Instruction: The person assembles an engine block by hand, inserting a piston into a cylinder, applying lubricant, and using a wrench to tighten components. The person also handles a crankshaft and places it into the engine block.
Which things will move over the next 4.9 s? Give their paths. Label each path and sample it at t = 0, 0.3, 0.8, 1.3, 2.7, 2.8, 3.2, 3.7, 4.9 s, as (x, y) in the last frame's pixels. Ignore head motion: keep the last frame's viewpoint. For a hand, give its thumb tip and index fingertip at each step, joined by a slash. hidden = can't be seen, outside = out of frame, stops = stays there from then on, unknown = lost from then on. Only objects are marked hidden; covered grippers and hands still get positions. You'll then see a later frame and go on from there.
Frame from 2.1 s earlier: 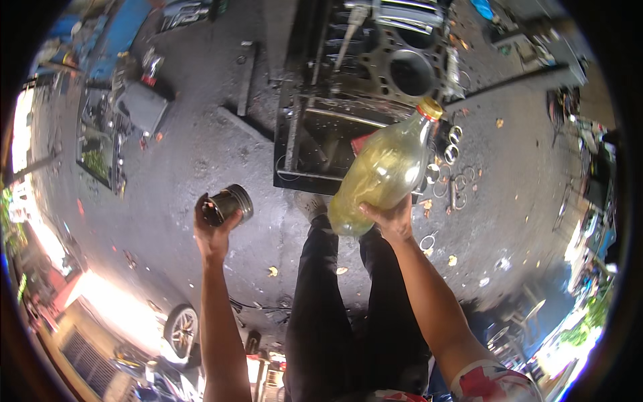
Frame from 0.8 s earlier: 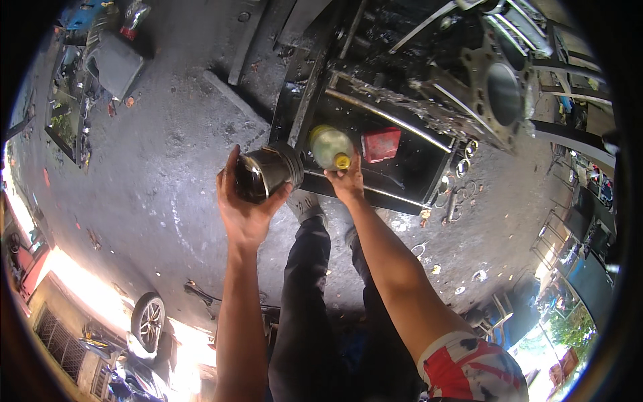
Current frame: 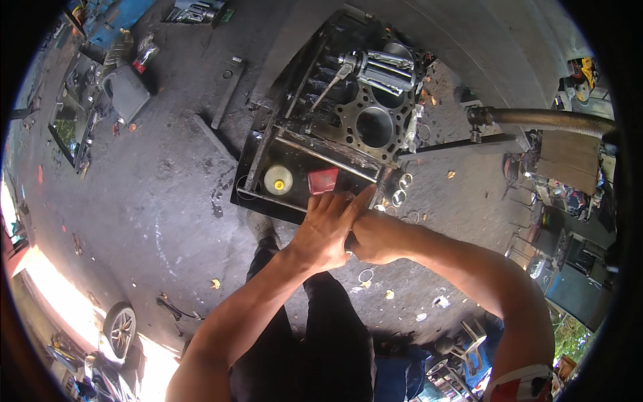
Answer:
metal piston: (352, 237) (361, 233) (370, 205) (384, 173) (380, 129) (378, 132) (370, 138) hidden hidden
left hand: (344, 244)/(369, 185) (353, 253)/(375, 181) (309, 175)/(351, 161) (347, 159)/(387, 153) (337, 92)/(327, 101) (336, 92)/(327, 102) (335, 96)/(326, 103) stops
right hand: (361, 247)/(357, 237) (366, 249)/(359, 240) (398, 232)/(387, 230) (384, 201)/(382, 206) (386, 142)/(386, 143) (385, 146)/(384, 146) (372, 146)/(371, 148) (357, 138)/(356, 137) (377, 148)/(378, 149)

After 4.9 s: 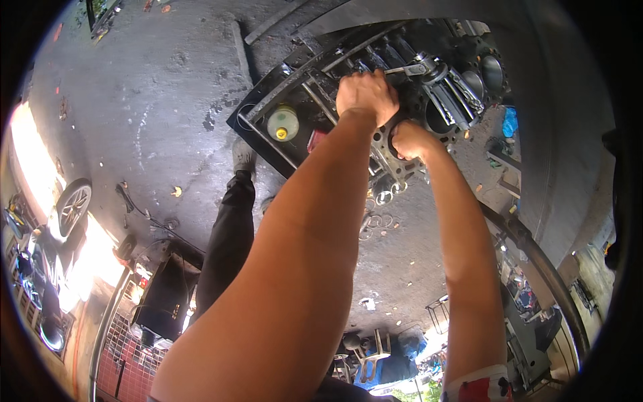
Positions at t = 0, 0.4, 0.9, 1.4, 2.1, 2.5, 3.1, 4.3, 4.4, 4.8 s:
metal piston: hidden hidden (410, 140) (403, 140) (395, 140) (406, 139) hidden hidden hidden (411, 145)
right hand: (395, 151)/(396, 152) (385, 120)/(384, 117) (420, 160)/(415, 158) (393, 142)/(390, 131) (408, 146)/(400, 131) (421, 154)/(409, 136) (382, 117)/(381, 112) (387, 121)/(385, 115) (386, 120)/(384, 114) (426, 154)/(423, 151)

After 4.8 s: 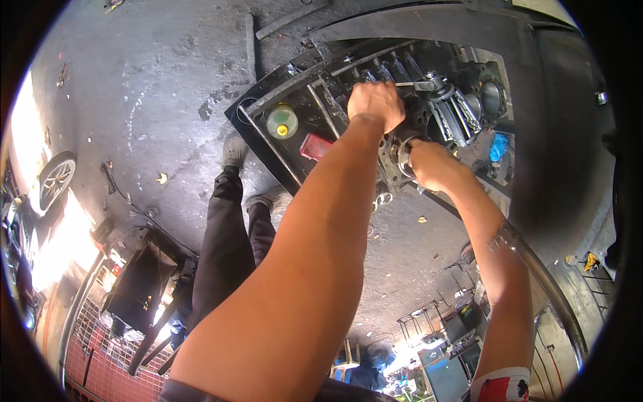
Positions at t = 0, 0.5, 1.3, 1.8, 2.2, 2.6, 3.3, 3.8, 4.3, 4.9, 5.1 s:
metal piston: (408, 157) (408, 156) (409, 155) (409, 154) (408, 154) (408, 153) (414, 184) (426, 187) stops
metal feeler gauge: hidden hidden hidden hidden hidden hidden hidden hidden (552, 253) (539, 283) (502, 302)
left hand: (396, 100)/(383, 95) (399, 99)/(384, 96) (398, 98)/(383, 95) (397, 100)/(382, 97) (395, 99)/(380, 96) (398, 96)/(380, 94) (395, 96)/(379, 99) (392, 98)/(375, 98) (390, 95)/(385, 82) (335, 179)/(333, 172) (328, 186)/(328, 178)
right hand: (421, 166)/(419, 163) (390, 156)/(393, 156) (408, 167)/(407, 166) (383, 134)/(381, 128) (375, 123)/(375, 117) (409, 168)/(408, 169) (417, 187)/(420, 184) (441, 206)/(436, 203) (556, 261)/(547, 262) (544, 278)/(539, 277) (483, 314)/(479, 310)

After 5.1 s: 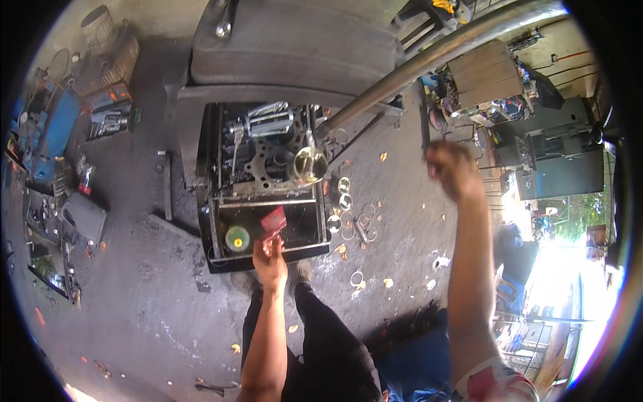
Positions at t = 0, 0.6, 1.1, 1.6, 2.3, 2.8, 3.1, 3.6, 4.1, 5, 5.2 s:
metal piston: (308, 166) (308, 166) (308, 166) (308, 166) (308, 166) (301, 168) (302, 169) (296, 168) (278, 167) (280, 171) (280, 172)
metal feeler gauge: (425, 129) (251, 240) (232, 241) (226, 241) (252, 217) (241, 181) (264, 170) (259, 155) stops
left hand: (276, 236)/(274, 233) (244, 236)/(252, 234) (230, 238)/(237, 240) (235, 246)/(236, 246) (265, 227)/(264, 228) (254, 188)/(253, 195) (264, 170)/(260, 177) (267, 168)/(264, 175) (262, 167)/(262, 173) (266, 166)/(264, 173) (268, 164)/(265, 172)
right hand: (427, 152)/(424, 154) (275, 268)/(277, 256) (265, 257)/(269, 249) (236, 235)/(235, 239) (274, 205)/(271, 206) (308, 150)/(305, 157) (306, 147)/(306, 157) (293, 155)/(294, 162) (274, 155)/(275, 158) (272, 169)/(273, 169) (272, 171)/(272, 170)

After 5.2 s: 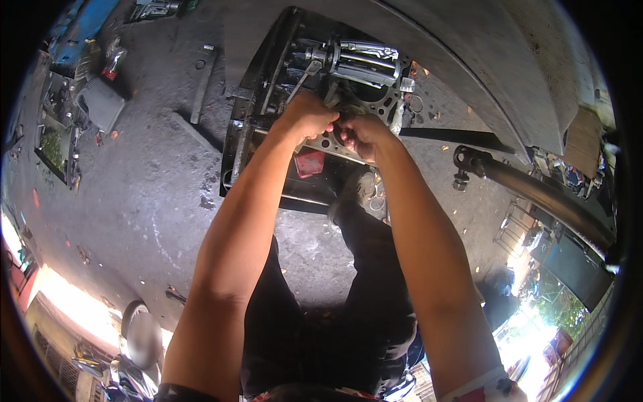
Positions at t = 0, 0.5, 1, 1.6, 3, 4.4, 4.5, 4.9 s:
metal piston: (346, 127) (367, 134) (372, 137) (353, 129) (346, 127) (376, 134) (374, 134) (353, 130)
metal feeler gauge: (332, 99) (299, 112) (327, 107) (333, 100) stops
left hand: (338, 114)/(330, 122) (308, 119)/(303, 126) (333, 122)/(324, 125) (334, 119)/(328, 121) (339, 118)/(323, 122) (337, 120)/(327, 125) stops
right hand: (337, 122)/(338, 121) (377, 131)/(369, 132) (376, 130)/(372, 128) (351, 122)/(346, 121) (335, 120)/(334, 117) (379, 132)/(376, 132) (376, 131)/(372, 131) (350, 123)/(347, 119)

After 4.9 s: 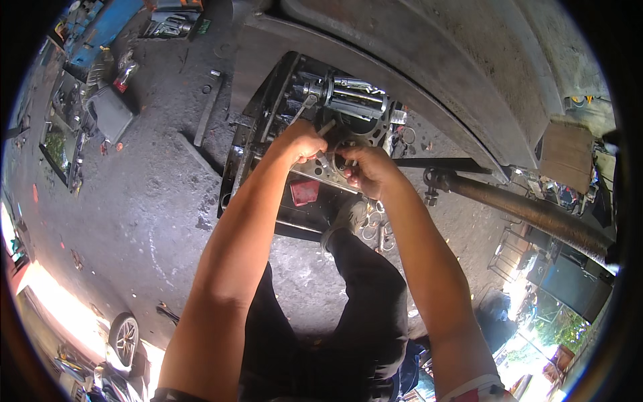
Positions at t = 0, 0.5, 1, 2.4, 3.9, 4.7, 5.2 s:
right hand: (341, 153)/(339, 149) (332, 154)/(334, 153) (331, 151)/(329, 150) (345, 153)/(343, 155) (344, 150)/(343, 150) (352, 154)/(354, 158) (343, 153)/(339, 154)

